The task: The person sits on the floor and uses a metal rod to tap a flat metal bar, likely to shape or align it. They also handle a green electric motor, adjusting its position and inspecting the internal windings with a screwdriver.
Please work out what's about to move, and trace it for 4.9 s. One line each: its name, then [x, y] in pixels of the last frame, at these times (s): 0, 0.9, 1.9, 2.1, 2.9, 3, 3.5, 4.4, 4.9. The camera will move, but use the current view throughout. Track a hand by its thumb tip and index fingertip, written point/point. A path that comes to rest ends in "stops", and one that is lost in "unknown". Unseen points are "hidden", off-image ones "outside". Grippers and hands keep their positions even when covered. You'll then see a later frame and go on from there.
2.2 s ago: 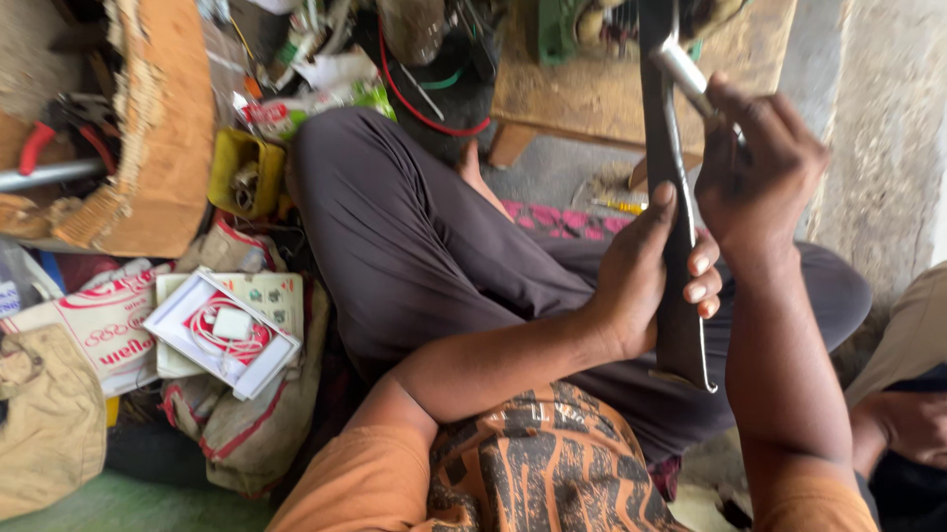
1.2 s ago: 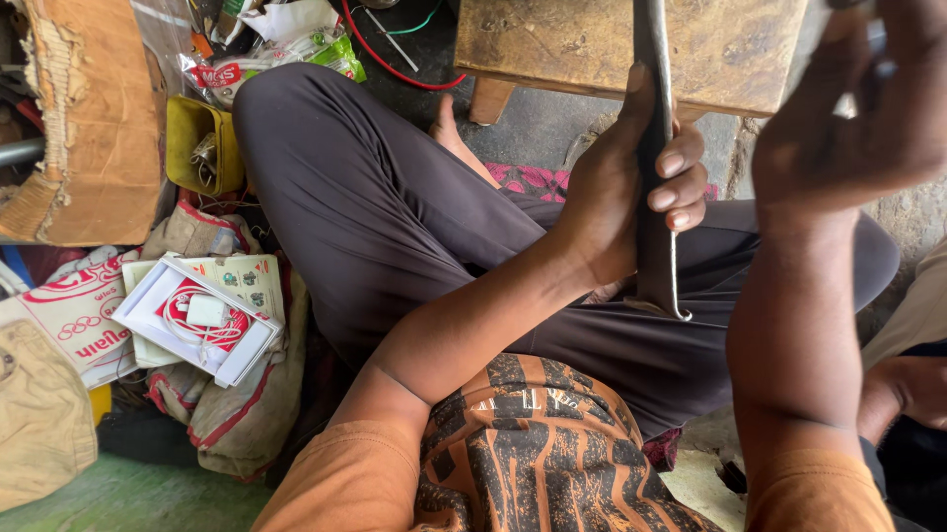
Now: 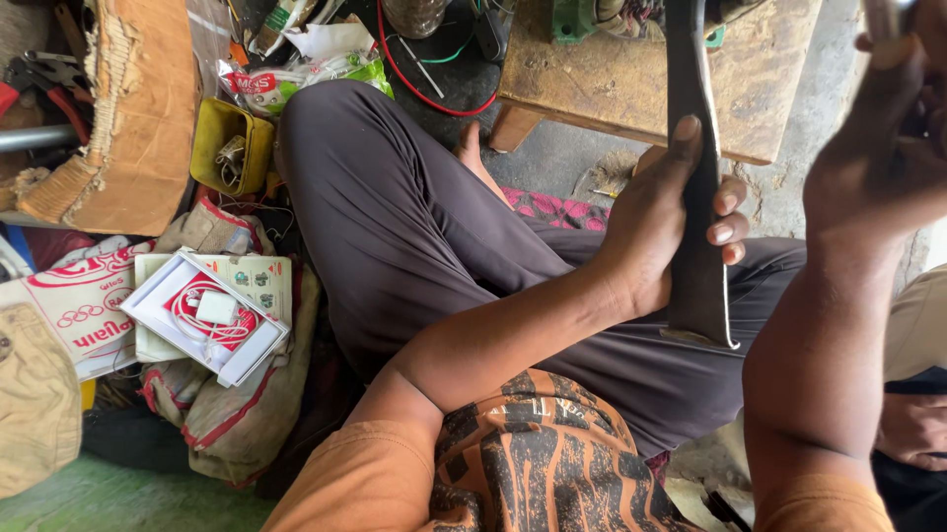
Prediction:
long flat dark metal bar: [695, 140] [682, 155] [687, 161] [683, 170] [683, 184] [686, 184] [694, 137] [684, 128] [688, 121]
short shiny metal rod: [891, 30] [790, 28] [730, 58] [810, 36] [736, 69] [790, 41] [892, 57] [934, 74] [892, 50]
left hand: [686, 126]/[706, 179] [670, 172]/[704, 218] [670, 177]/[700, 226] [673, 186]/[702, 232] [668, 209]/[698, 266] [667, 212]/[702, 261] [678, 136]/[702, 181] [664, 133]/[687, 171] [671, 105]/[700, 141]
right hand: [903, 76]/[906, 24] [805, 74]/[794, 57] [784, 82]/[773, 65] [859, 72]/[845, 42] [787, 73]/[768, 53] [834, 75]/[814, 53] [924, 81]/outside [891, 95]/[912, 58] [910, 84]/[946, 27]

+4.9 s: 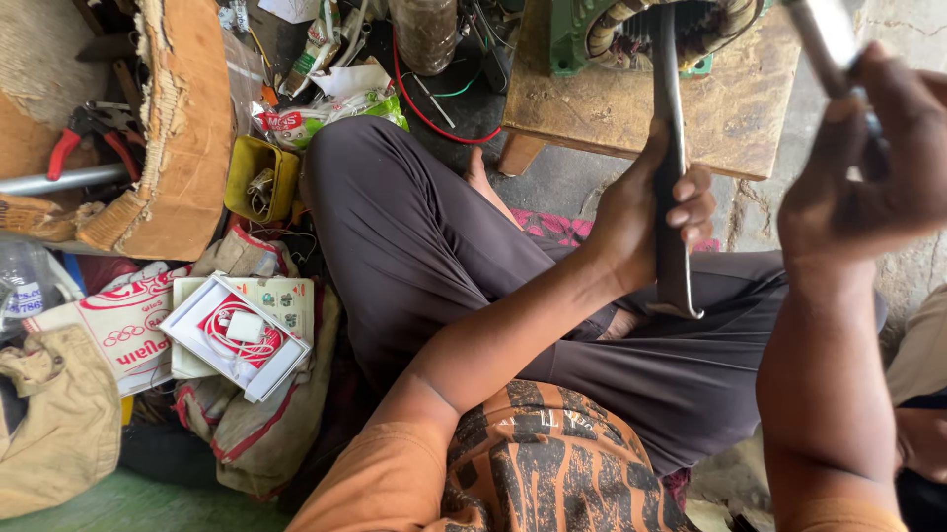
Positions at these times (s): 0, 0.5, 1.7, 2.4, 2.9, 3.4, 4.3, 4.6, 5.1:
long flat dark metal bar: [669, 140] [663, 165] [657, 199] [662, 197] [677, 191] [673, 204] [664, 210] [676, 177] [684, 161]
short shiny metal rod: [840, 71] [749, 80] [804, 270] [688, 303] [778, 243] [711, 104] [711, 113] [836, 98] [838, 103]
left hand: [653, 127]/[681, 158] [645, 176]/[669, 214] [635, 225]/[653, 264] [645, 204]/[668, 254] [661, 204]/[692, 259] [662, 219]/[683, 278] [652, 219]/[671, 256] [661, 176]/[675, 213] [673, 131]/[687, 176]
right hand: [861, 99]/[885, 50] [797, 111]/[777, 76] [811, 279]/[823, 269] [680, 292]/[679, 274] [776, 247]/[789, 223] [747, 138]/[733, 87] [734, 138]/[728, 102] [847, 128]/[851, 132] [851, 136]/[859, 114]

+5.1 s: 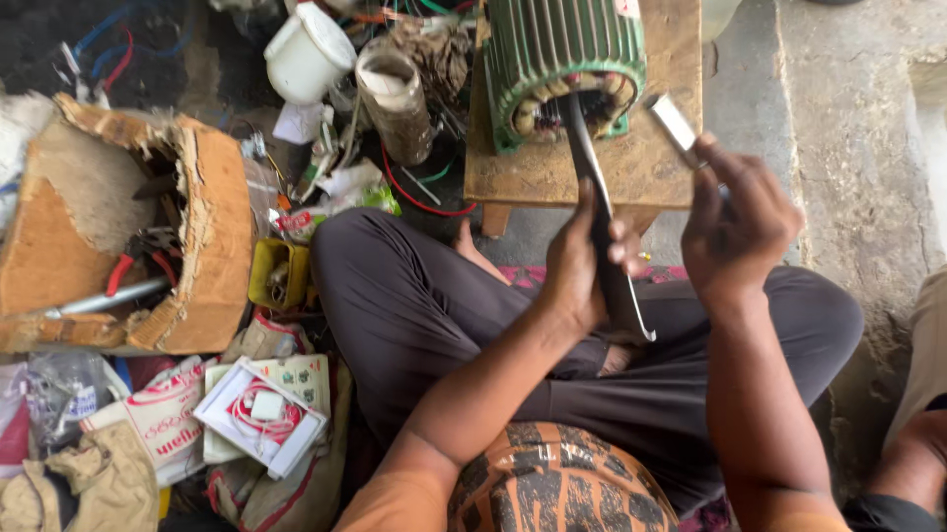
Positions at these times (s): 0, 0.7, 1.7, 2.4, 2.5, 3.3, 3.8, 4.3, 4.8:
long flat dark metal bar: [598, 204] [596, 246] [598, 229] [598, 230] [596, 229] stops
short shiny metal rod: [688, 143] [626, 159] [616, 178] [615, 172] [614, 172] [610, 169] [611, 166] [609, 166] [614, 157]
left hand: [581, 183]/[605, 215] [591, 258]/[615, 291] [596, 240]/[619, 263] [596, 241]/[611, 260] stops
right hand: [708, 166]/[705, 149] [660, 184]/[643, 156] [634, 198]/[630, 164] [634, 189]/[631, 160] [630, 190]/[629, 160] [624, 188]/[622, 159] [626, 186]/[623, 157] [624, 184]/[623, 157] [638, 174]/[631, 154]

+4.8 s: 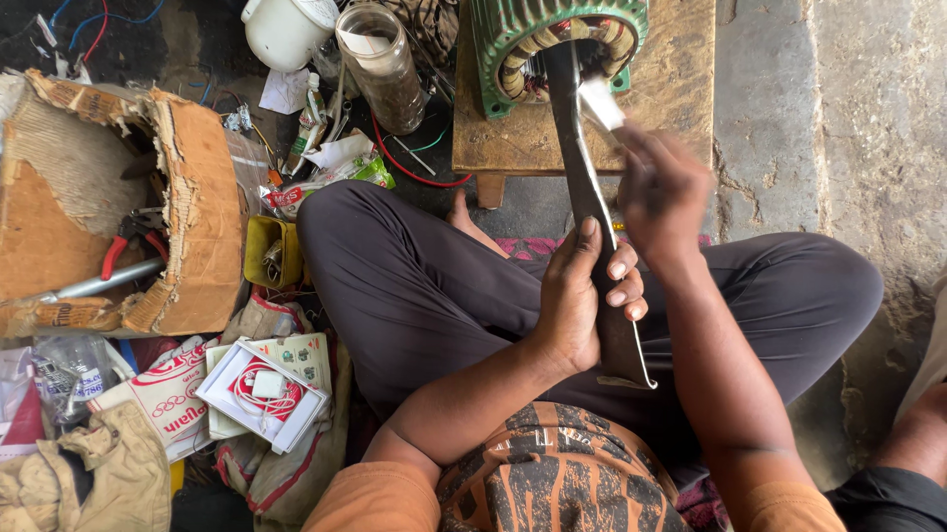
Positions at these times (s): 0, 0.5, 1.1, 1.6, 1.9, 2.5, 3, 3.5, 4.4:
short shiny metal rod: [614, 126] [608, 129] [607, 128] [607, 129] [673, 118] [611, 127] stops
right hand: [640, 144]/[633, 121] [626, 149]/[624, 117] [625, 150]/[623, 120] [625, 152]/[625, 122] [659, 138]/[665, 103] [629, 148]/[624, 115] [628, 146]/[625, 115] [626, 147]/[623, 115] [644, 148]/[630, 120]

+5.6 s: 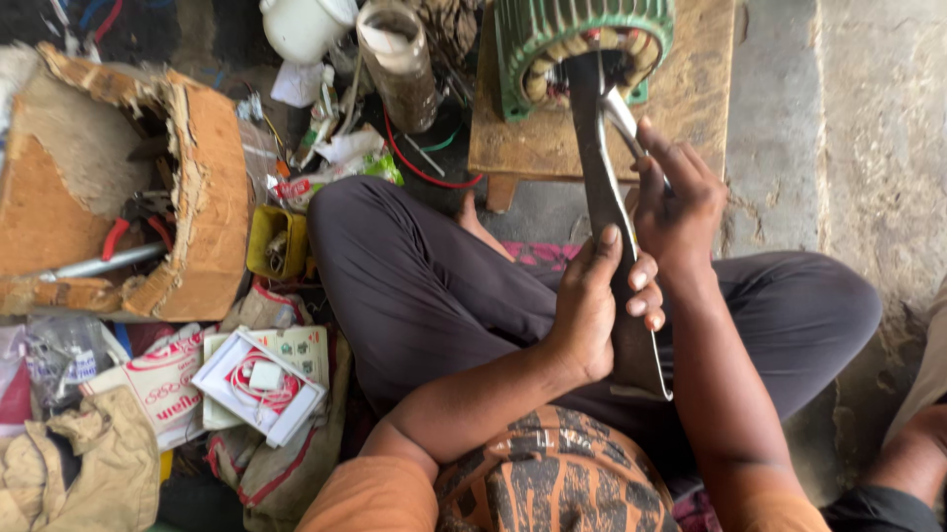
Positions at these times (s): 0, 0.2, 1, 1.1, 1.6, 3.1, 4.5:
long flat dark metal bar: [607, 214] [606, 219] [614, 228] [613, 224] [611, 221] [605, 221] [603, 241]
short shiny metal rod: [633, 137] [662, 131] [672, 134] [634, 130] [628, 125] [638, 125] [633, 134]
left hand: [608, 226]/[630, 253] [608, 231]/[629, 258] [618, 248]/[636, 265] [614, 245]/[633, 261] [604, 249]/[625, 270] [604, 240]/[627, 256] [603, 259]/[622, 278]
right hand: [656, 157]/[651, 123] [672, 148]/[672, 114] [675, 155]/[681, 118] [660, 161]/[657, 126] [660, 156]/[648, 126] [669, 145]/[664, 117] [661, 147]/[652, 118]

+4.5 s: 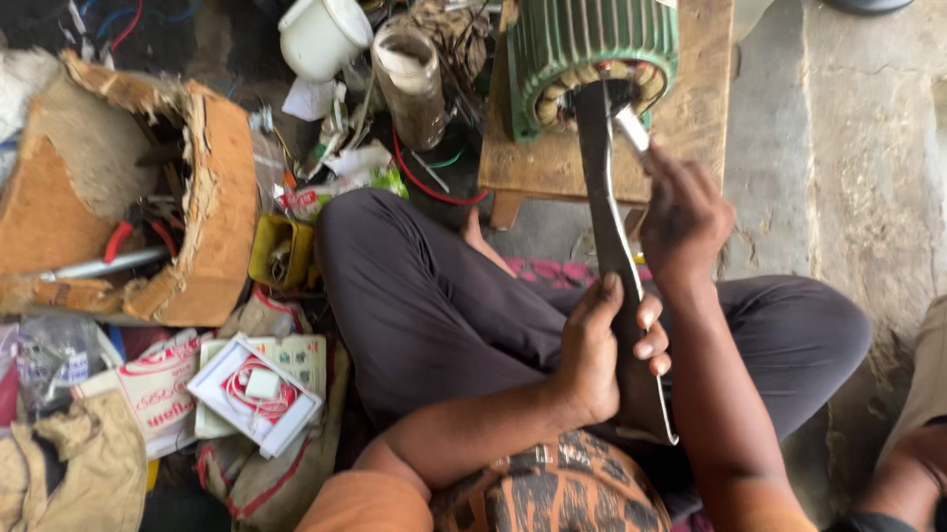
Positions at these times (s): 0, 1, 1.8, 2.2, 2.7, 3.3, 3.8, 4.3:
long flat dark metal bar: [613, 248] [627, 229] stops
short shiny metal rod: [644, 148] [725, 138] [690, 150] [650, 139] [661, 139] [667, 149] [680, 144] [648, 152]
left hand: [612, 266]/[630, 285] [620, 248]/[640, 268] [611, 243]/[631, 265] [615, 258]/[636, 275] [618, 241]/[643, 259] [625, 238]/[644, 258] [619, 245]/[636, 264] [616, 239]/[637, 259]
right hand: [671, 161]/[663, 132] [739, 163]/[747, 131] [701, 171]/[700, 147] [676, 168]/[672, 142] [680, 168]/[673, 138] [685, 169]/[684, 147] [700, 164]/[698, 140] [685, 165]/[677, 134]

